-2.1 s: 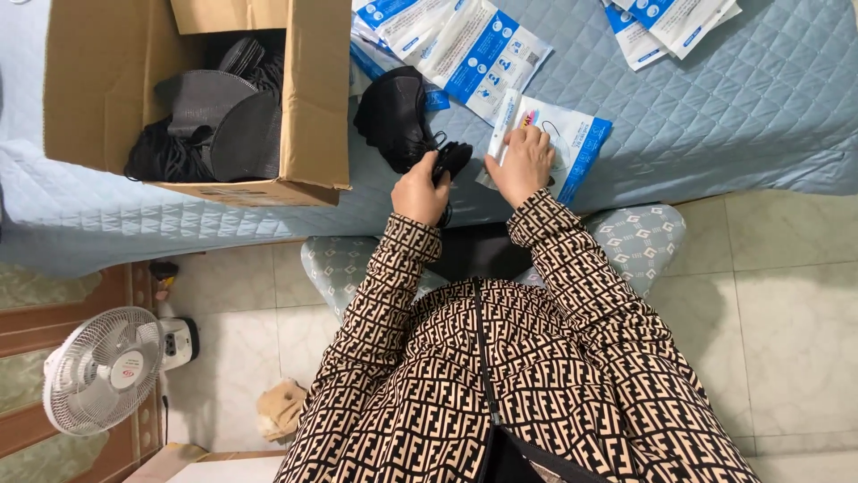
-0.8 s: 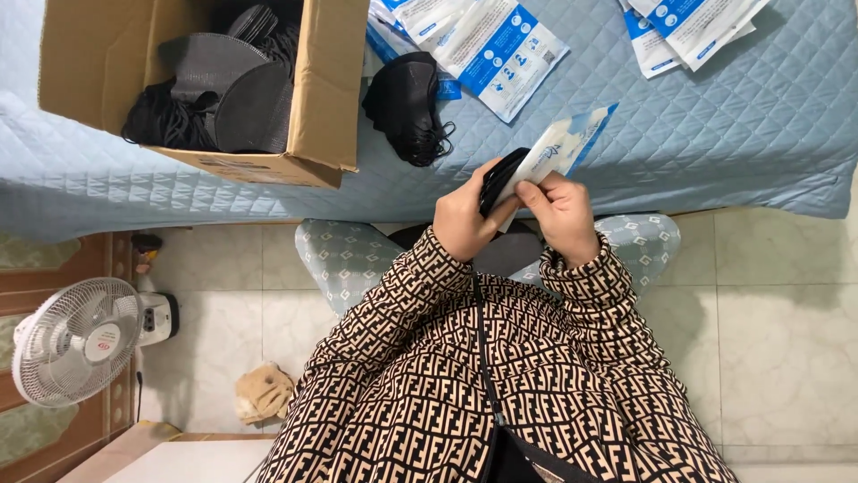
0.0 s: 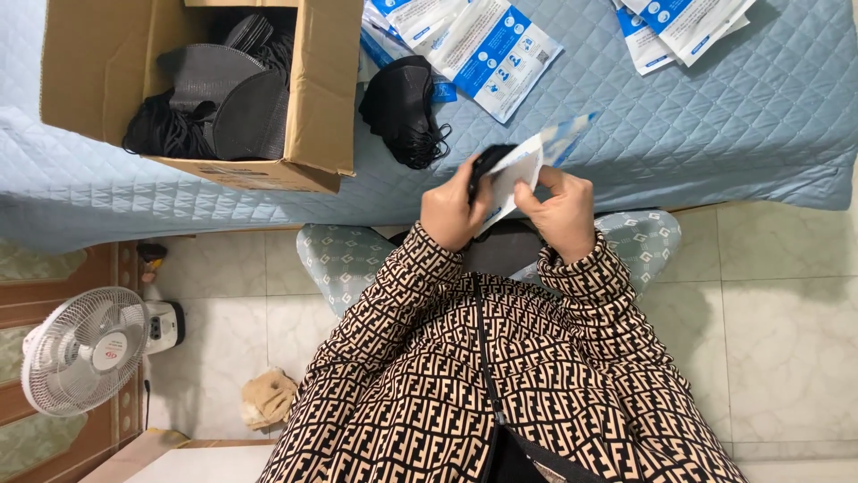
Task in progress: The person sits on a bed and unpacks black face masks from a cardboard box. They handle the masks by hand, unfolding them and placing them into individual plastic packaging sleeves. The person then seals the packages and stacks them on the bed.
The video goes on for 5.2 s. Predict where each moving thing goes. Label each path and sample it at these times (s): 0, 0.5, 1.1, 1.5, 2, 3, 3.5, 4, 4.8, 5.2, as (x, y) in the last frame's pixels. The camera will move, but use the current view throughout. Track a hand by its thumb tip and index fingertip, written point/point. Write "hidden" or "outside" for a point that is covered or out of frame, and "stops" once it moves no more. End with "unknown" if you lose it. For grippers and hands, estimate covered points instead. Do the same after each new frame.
blue and white plastic sleeve: (534, 164) (527, 141) (484, 146) (524, 142) (513, 123) (498, 97) (487, 99) (498, 108) (510, 114) (532, 103)
small bunch of black masks: (488, 165) (488, 154) (504, 164) (449, 155) (514, 214) (473, 183) (467, 189) (455, 191) (469, 208) (488, 208)
left hand: (485, 180)/(483, 154) (476, 171)/(496, 147) (470, 175)/(507, 156) (424, 163)/(414, 142) (508, 198)/(506, 165) (459, 162)/(452, 153) (453, 163)/(457, 155) (448, 161)/(446, 158) (444, 162)/(446, 156) (455, 166)/(459, 154)
right hand: (516, 174)/(527, 188) (522, 164)/(561, 111) (549, 173)/(529, 147) (571, 174)/(559, 131) (537, 159)/(550, 138) (529, 171)/(534, 134) (522, 180)/(519, 137) (508, 201)/(506, 158) (527, 181)/(572, 118) (551, 166)/(584, 129)

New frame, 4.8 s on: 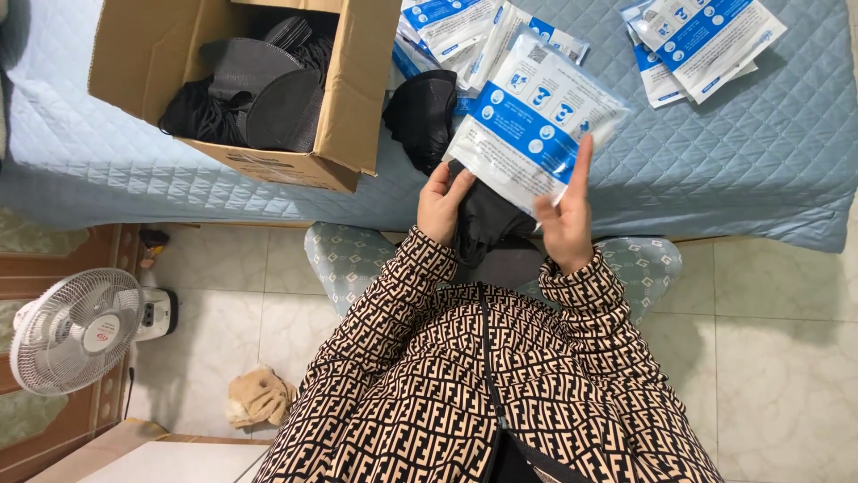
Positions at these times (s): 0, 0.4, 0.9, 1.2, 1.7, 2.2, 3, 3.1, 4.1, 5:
blue and white plastic sleeve: (536, 126) (554, 120) (564, 118) (551, 124) (570, 118) (533, 134) (493, 167) (490, 170) (521, 174) (503, 177)
small bunch of black masks: (485, 215) (504, 216) (502, 207) (499, 221) (512, 196) (490, 212) hidden hidden hidden hidden
left hand: (466, 168)/(468, 163) (476, 173)/(480, 162) (488, 185)/(474, 164) (497, 183)/(487, 162) (510, 194)/(505, 183) (489, 174)/(486, 167) (480, 177)/(477, 184) (482, 183)/(473, 202) (491, 191)/(470, 139) (485, 175)/(477, 203)
right hand: (548, 190)/(595, 136) (568, 181)/(601, 149) (552, 194)/(559, 161) (529, 203)/(534, 177) (566, 173)/(555, 163) (510, 201)/(510, 178) (488, 210)/(480, 199) (492, 203)/(481, 198) (524, 201)/(515, 185) (512, 198)/(518, 182)

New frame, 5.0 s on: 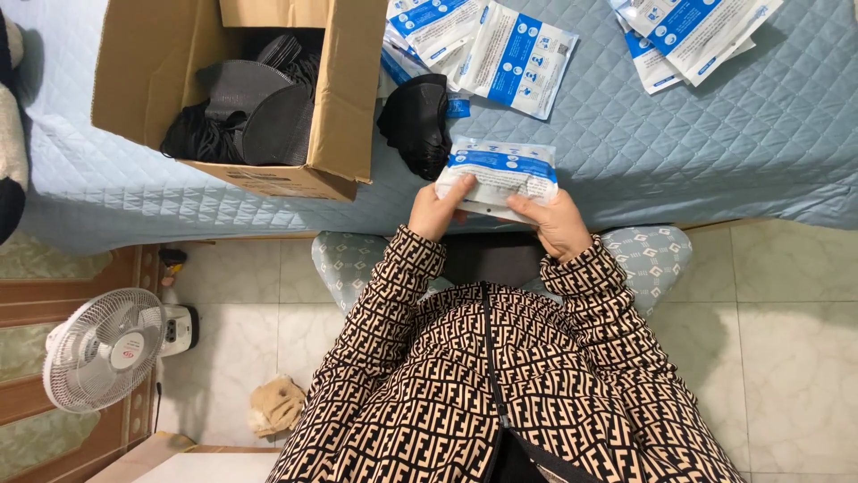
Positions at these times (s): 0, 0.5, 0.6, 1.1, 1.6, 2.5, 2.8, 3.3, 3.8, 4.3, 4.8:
blue and white plastic sleeve: (499, 176) (486, 150) (505, 158) (649, 38) (693, 46) (655, 68) (644, 63) (680, 37) (661, 64) stops
thick stack of black masks: (414, 122) (414, 122) (414, 122) (414, 122) (414, 122) (425, 130) (424, 132) (430, 131) (422, 118) (506, 147) (524, 165)
left hand: (478, 176)/(473, 204) (471, 176)/(473, 179) (491, 190)/(486, 188) (497, 208)/(504, 198) (453, 163)/(446, 140) (421, 140)/(382, 125) (415, 138)/(388, 129) (420, 144)/(408, 134) (405, 132)/(389, 124) (478, 148)/(469, 129) (497, 161)/(478, 124)
right hand: (507, 197)/(513, 181) (531, 171)/(532, 180) (514, 176)/(505, 181) (655, 62)/(664, 53) (698, 103)/(759, 100) (676, 98)/(691, 101) (639, 101)/(649, 104) (688, 83)/(690, 88) (654, 108)/(698, 100) (569, 144)/(517, 123) (541, 161)/(497, 159)

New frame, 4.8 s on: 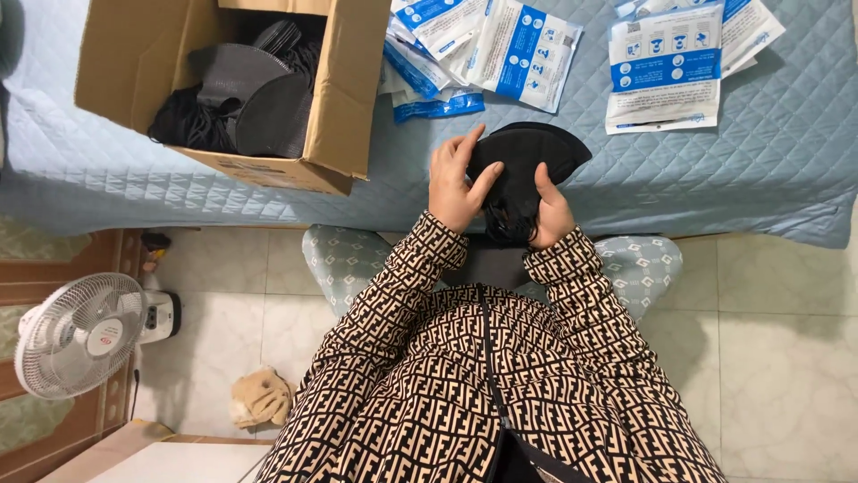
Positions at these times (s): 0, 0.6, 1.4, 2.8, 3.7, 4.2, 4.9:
thick stack of black masks: (526, 169) (544, 174) (575, 173) (578, 170) (544, 172) (562, 174) (551, 176)
single black mask: hidden (513, 149) (456, 138) hidden hidden hidden hidden
single black mask: hidden hidden hidden hidden hidden (489, 136) (452, 134)
left hand: (498, 163)/(481, 125) (482, 164)/(475, 157) (437, 146)/(404, 124) (421, 125)/(421, 118) (479, 159)/(495, 140) (457, 139)/(460, 134) (485, 150)/(480, 121)
right hand: (541, 165)/(498, 161) (561, 163)/(509, 153) (620, 161)/(566, 141) (585, 164)/(559, 162) (566, 181)/(538, 178) (567, 168)/(542, 162) (561, 173)/(539, 167)

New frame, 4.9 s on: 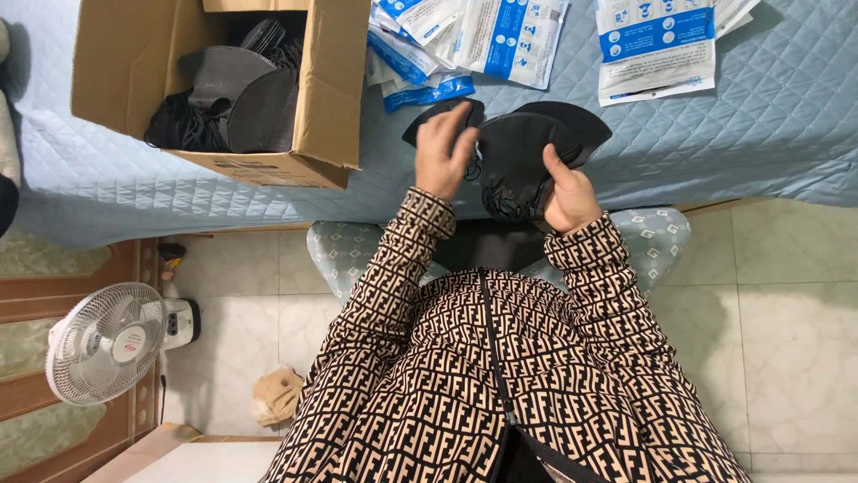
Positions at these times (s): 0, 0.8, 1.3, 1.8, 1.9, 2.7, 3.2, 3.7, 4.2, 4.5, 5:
thick stack of black masks: (540, 150) (555, 148) (541, 150) (541, 152) (540, 152) (549, 146) (559, 142) (557, 143) (556, 141) (556, 142) (573, 135)
single black mask: hidden hidden hidden (514, 151) (514, 148) (523, 146) (514, 149) (503, 156) (510, 158) (505, 154) (447, 114)
left hand: (473, 131)/(467, 103) (413, 114)/(414, 109) (446, 131)/(441, 115) (497, 152)/(488, 122) (491, 150)/(486, 132) (477, 141)/(478, 123) (496, 157)/(477, 117) (513, 172)/(485, 119) (508, 173)/(485, 149) (502, 165)/(478, 123) (424, 122)/(401, 110)
right hand: (551, 148)/(530, 145) (564, 145)/(547, 139) (552, 150)/(532, 146) (538, 161)/(525, 152) (537, 158)/(524, 148) (546, 155)/(532, 140) (540, 165)/(543, 143) (523, 158)/(531, 139) (534, 160)/(536, 140) (571, 137)/(525, 127) (595, 130)/(568, 119)

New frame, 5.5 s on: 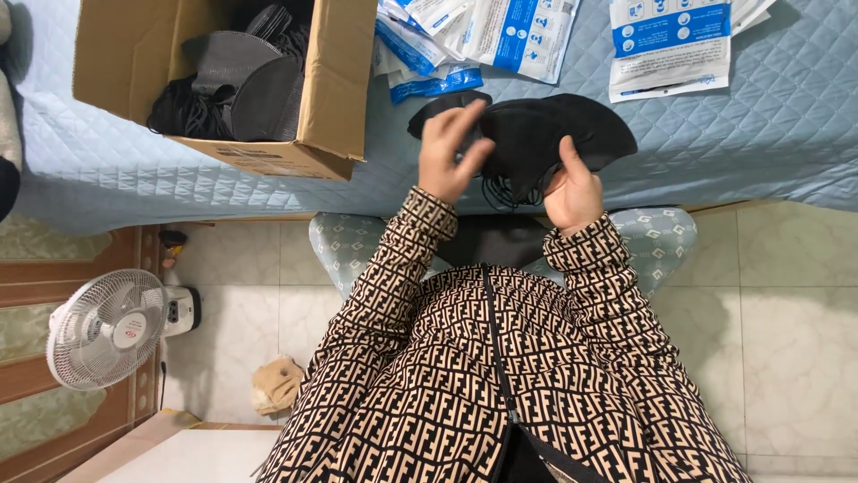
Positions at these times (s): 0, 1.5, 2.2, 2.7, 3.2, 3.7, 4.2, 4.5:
thick stack of black masks: (552, 140) (564, 138) (567, 140) (554, 142) (574, 139) (552, 147) (557, 147) (572, 143)
single black mask: hidden (517, 145) (464, 121) (448, 113) hidden hidden hidden hidden
left hand: (491, 142)/(479, 104) (489, 148)/(498, 142) (452, 116)/(447, 123) (485, 134)/(479, 116) (425, 123)/(423, 122) (470, 127)/(464, 108) (498, 145)/(480, 112) (501, 152)/(495, 123)
right hand: (570, 139)/(555, 121) (548, 156)/(551, 140) (572, 154)/(578, 148) (560, 154)/(566, 140) (580, 143)/(580, 137) (551, 147)/(557, 140) (558, 147)/(554, 144) (558, 148)/(550, 142)

